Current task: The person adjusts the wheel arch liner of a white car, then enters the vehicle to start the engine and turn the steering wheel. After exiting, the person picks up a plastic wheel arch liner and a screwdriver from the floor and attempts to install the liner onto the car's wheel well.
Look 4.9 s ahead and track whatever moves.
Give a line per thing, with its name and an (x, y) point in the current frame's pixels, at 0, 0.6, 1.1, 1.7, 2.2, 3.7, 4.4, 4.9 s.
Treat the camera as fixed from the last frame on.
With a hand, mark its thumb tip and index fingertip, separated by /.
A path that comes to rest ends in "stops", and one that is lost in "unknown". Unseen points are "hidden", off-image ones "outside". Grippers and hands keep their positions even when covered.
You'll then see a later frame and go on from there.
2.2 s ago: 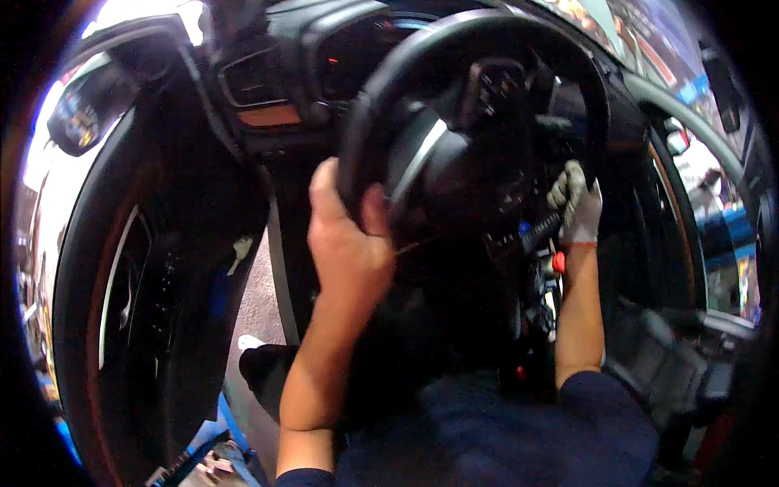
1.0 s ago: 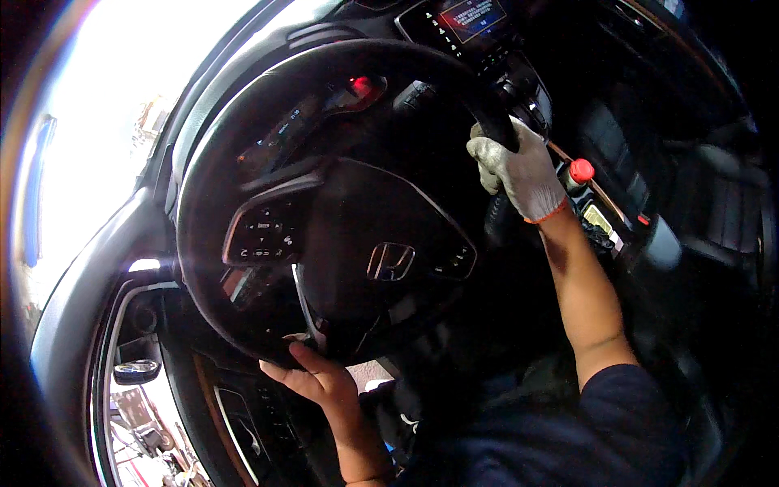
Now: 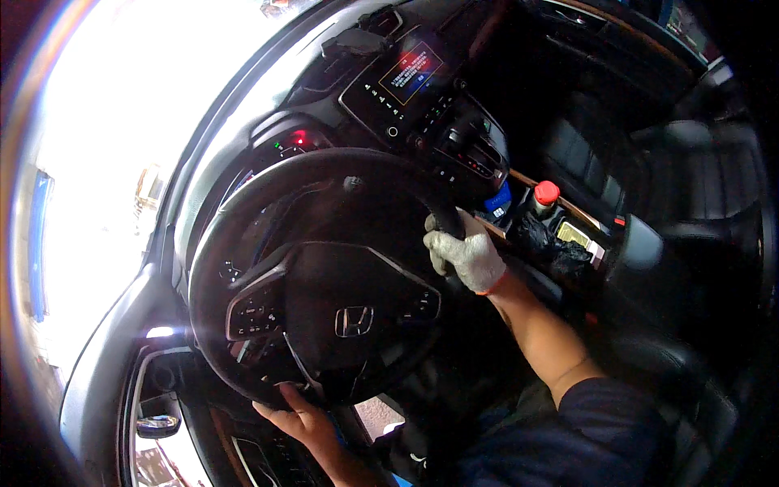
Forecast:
black steering wheel: (331, 282) (333, 288) (332, 289) (330, 291) (327, 292) (337, 281) (339, 298) (344, 278)
left hand: (278, 385)/(257, 380) (258, 373)/(238, 368) (247, 368)/(227, 367) (244, 367)/(220, 362) (248, 373)/(225, 371) (250, 360)/(227, 354) (470, 305)/(481, 300) (468, 376)/(472, 364)
right hand: (428, 238)/(431, 228) (425, 242)/(429, 239) (425, 254)/(431, 245) (424, 257)/(431, 247) (422, 254)/(427, 242) (439, 259)/(439, 242) (213, 267)/(213, 259) (252, 393)/(251, 380)

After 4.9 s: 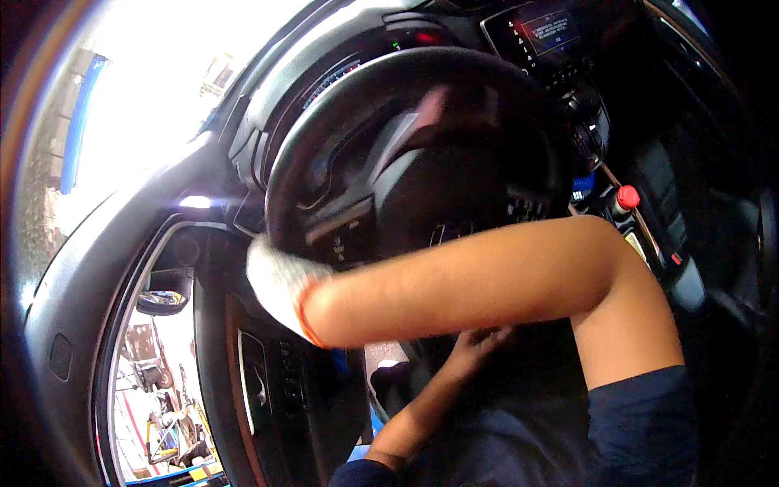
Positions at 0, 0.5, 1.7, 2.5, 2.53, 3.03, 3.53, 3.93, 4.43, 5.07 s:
black steering wheel: (428, 195) (410, 201) (420, 199) (458, 148) (442, 183) (432, 198) (437, 190) (428, 194) (401, 211) (401, 211)
white car door with black interior panel: (262, 377) (262, 377) (262, 377) (262, 377) (262, 377) (262, 377) (262, 377) (262, 377) (262, 377) (287, 437)
left hand: (507, 340)/(513, 329) (288, 256)/(287, 240) (312, 246)/(271, 222) (391, 374)/(385, 361) (367, 373)/(360, 363) (280, 275)/(254, 249) (266, 251)/(258, 235) (261, 267)/(254, 249) (218, 358)/(203, 357) (209, 458)/(196, 458)
right hand: (285, 290)/(286, 274) (434, 365)/(436, 360) (493, 358)/(494, 354) (298, 183)/(300, 161) (290, 216)/(287, 194) (291, 305)/(270, 267) (525, 143)/(529, 127) (471, 137)/(468, 117) (581, 133)/(584, 119) (493, 251)/(479, 233)

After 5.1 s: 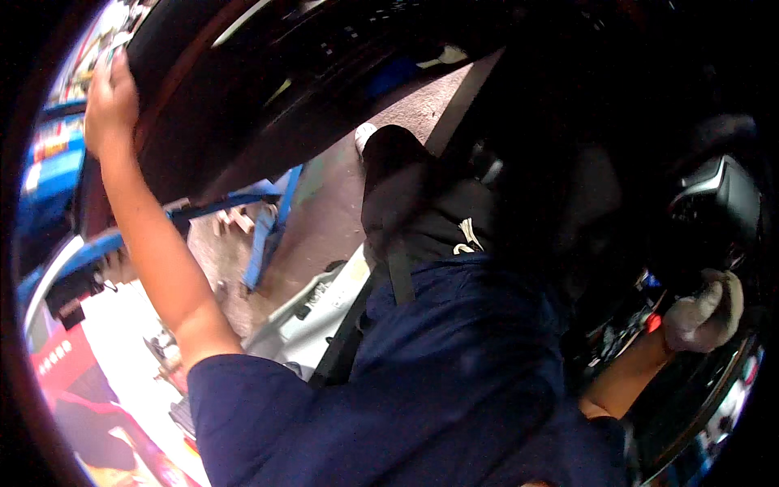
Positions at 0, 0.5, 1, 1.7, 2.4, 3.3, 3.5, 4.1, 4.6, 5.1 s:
white car door with black interior panel: (262, 91) (213, 98) (194, 97) (249, 86) (188, 136) (184, 146) (180, 158) (182, 159) (213, 134) (266, 117)
left hand: (120, 53)/(103, 52) (128, 46)/(124, 52) (150, 30)/(144, 39) (149, 2)/outside (199, 186)/(204, 187) (270, 230)/(277, 228) (258, 248)/(270, 249) (187, 305)/(198, 306) (180, 297)/(186, 297) (196, 334)/(200, 338)
right hand: (719, 290)/(724, 274) (662, 224)/(682, 176) (443, 108)/outside (81, 202)/(63, 182) (97, 220)/(104, 200) (60, 233)/(59, 203) (54, 241)/(54, 207) (34, 260)/(35, 206) unknown

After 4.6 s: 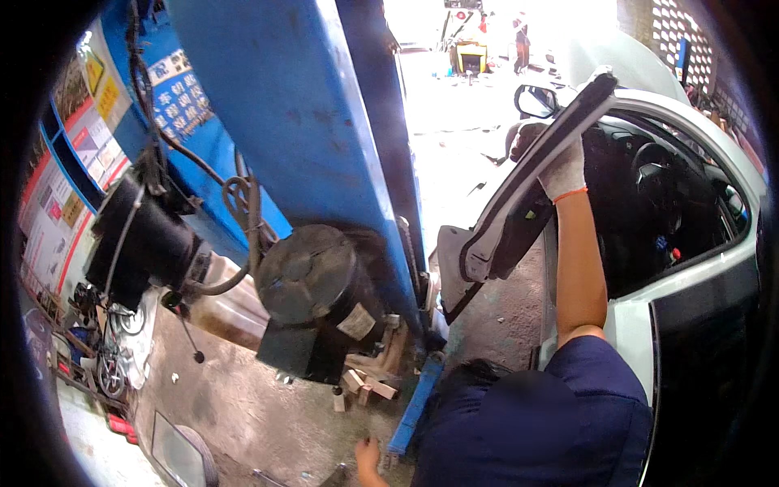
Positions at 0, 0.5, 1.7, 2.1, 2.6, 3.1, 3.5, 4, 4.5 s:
white car door with black interior panel: (511, 225) (516, 228) (575, 229) stops
left hand: (373, 438)/(373, 442) outside (495, 266)/(491, 271) (492, 223)/(484, 225) (408, 174)/(401, 180) (412, 139)/(419, 135) (392, 119)/(401, 117) (421, 102)/(420, 100) (453, 87)/(455, 83)
right hand: (566, 114)/(527, 118) (622, 141)/(590, 144) (563, 285)/(559, 289) (532, 201)/(531, 206) (481, 151)/(480, 152) (463, 133)/(463, 133) (426, 115)/(423, 115) (433, 99)/(432, 100) (453, 86)/(451, 88)

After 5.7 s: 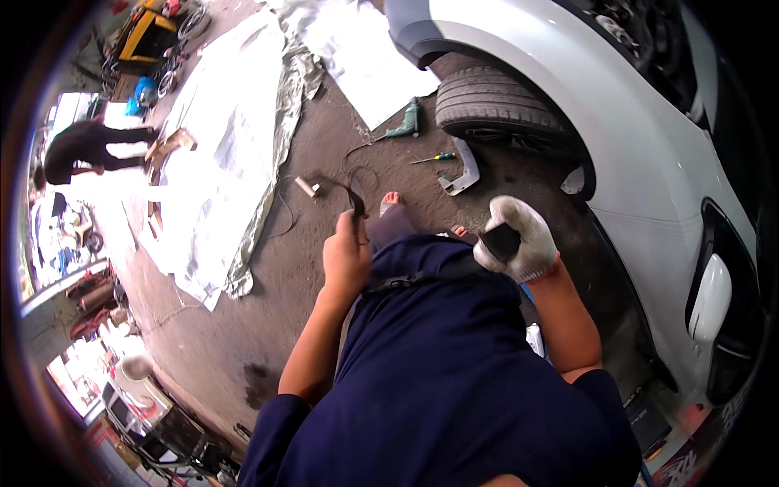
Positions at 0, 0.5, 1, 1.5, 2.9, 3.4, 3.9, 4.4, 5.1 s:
left hand: (360, 225)/(357, 217) (503, 224)/(503, 215) (417, 245)/(410, 235) (362, 203)/(359, 199) (300, 243)/(301, 247) (313, 169)/(309, 169) (342, 178)/(344, 179) (331, 209)/(332, 211) (337, 185)/(340, 185)
right hand: (510, 200)/(507, 229) (591, 262)/(586, 287) (538, 205)/(542, 227) (520, 206)/(513, 218) (509, 330)/(502, 330) (510, 303)/(501, 302) (493, 354)/(501, 346) (536, 367)/(536, 374) (586, 165)/(599, 161)

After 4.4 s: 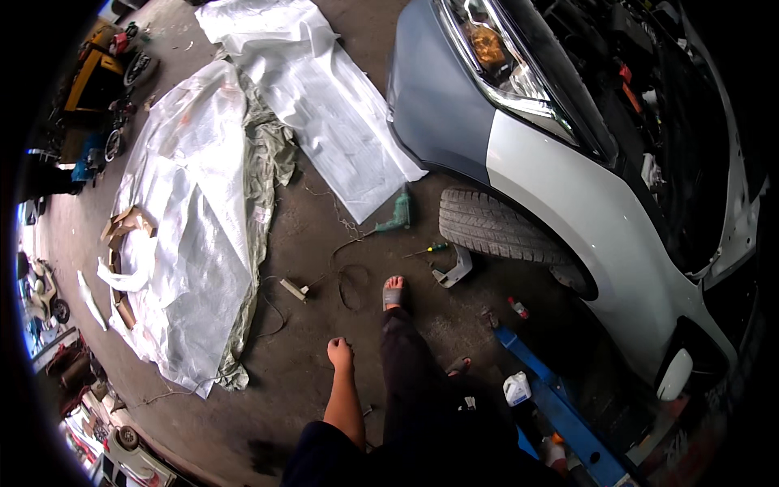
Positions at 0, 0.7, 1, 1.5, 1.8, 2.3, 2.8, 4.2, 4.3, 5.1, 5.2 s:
left hand: (342, 338)/(343, 338) (347, 319)/(349, 316) (370, 278)/(372, 273) (427, 175)/(422, 170) (428, 185)/(427, 179) (351, 326)/(349, 321) (461, 331)/(464, 322) (460, 255)/(462, 250) (463, 255)/(464, 251) (422, 239)/(427, 237) (421, 238)/(428, 232)
right hand: (543, 442)/(543, 446) (602, 332)/(611, 325) (628, 195)/(647, 178) (628, 206)/(646, 188) (617, 199)/(638, 182) (601, 275)/(616, 263) (497, 323)/(496, 322) (482, 283)/(484, 282) (481, 281)/(483, 280) (479, 299)/(480, 299) (479, 299)/(480, 298)

